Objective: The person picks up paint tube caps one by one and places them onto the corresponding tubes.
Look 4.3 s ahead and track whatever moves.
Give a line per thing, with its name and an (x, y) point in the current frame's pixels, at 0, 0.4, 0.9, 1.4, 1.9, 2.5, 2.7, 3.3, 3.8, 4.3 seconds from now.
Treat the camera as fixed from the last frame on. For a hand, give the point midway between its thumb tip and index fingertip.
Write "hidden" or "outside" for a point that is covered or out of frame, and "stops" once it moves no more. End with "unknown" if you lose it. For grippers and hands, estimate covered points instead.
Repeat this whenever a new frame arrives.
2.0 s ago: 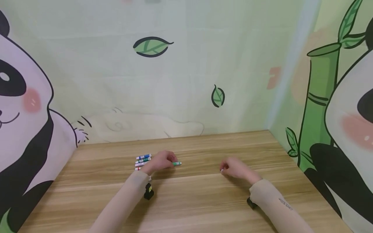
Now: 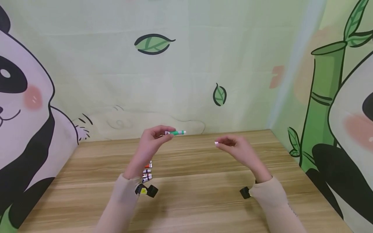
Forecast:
green paint tube: (175, 133) (180, 138) (181, 147) (184, 149) (186, 150) (185, 151) (185, 151) stops
small white tube cap: (216, 143) (210, 143) (202, 149) (197, 149) stops
left hand: (173, 131) (177, 136) (178, 144) (181, 147) (183, 148) (182, 148) (183, 149) (183, 149) (185, 150) (186, 151)
right hand: (212, 142) (205, 141) (198, 147) (194, 148) (193, 148) (192, 149) (192, 149) (192, 151) (194, 149) (195, 149)

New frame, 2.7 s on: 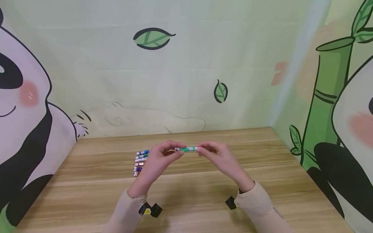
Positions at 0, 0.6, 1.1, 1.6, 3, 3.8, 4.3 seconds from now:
green paint tube: (186, 150) (186, 151) (187, 151) (188, 151) (188, 149) (186, 157) (170, 163)
small white tube cap: (197, 149) (197, 151) (199, 150) (199, 150) (201, 149) (196, 154) (181, 161)
left hand: (183, 147) (184, 148) (185, 148) (187, 149) (187, 147) (186, 155) (170, 162)
right hand: (193, 147) (193, 149) (194, 148) (195, 147) (196, 148) (194, 153) (186, 158)

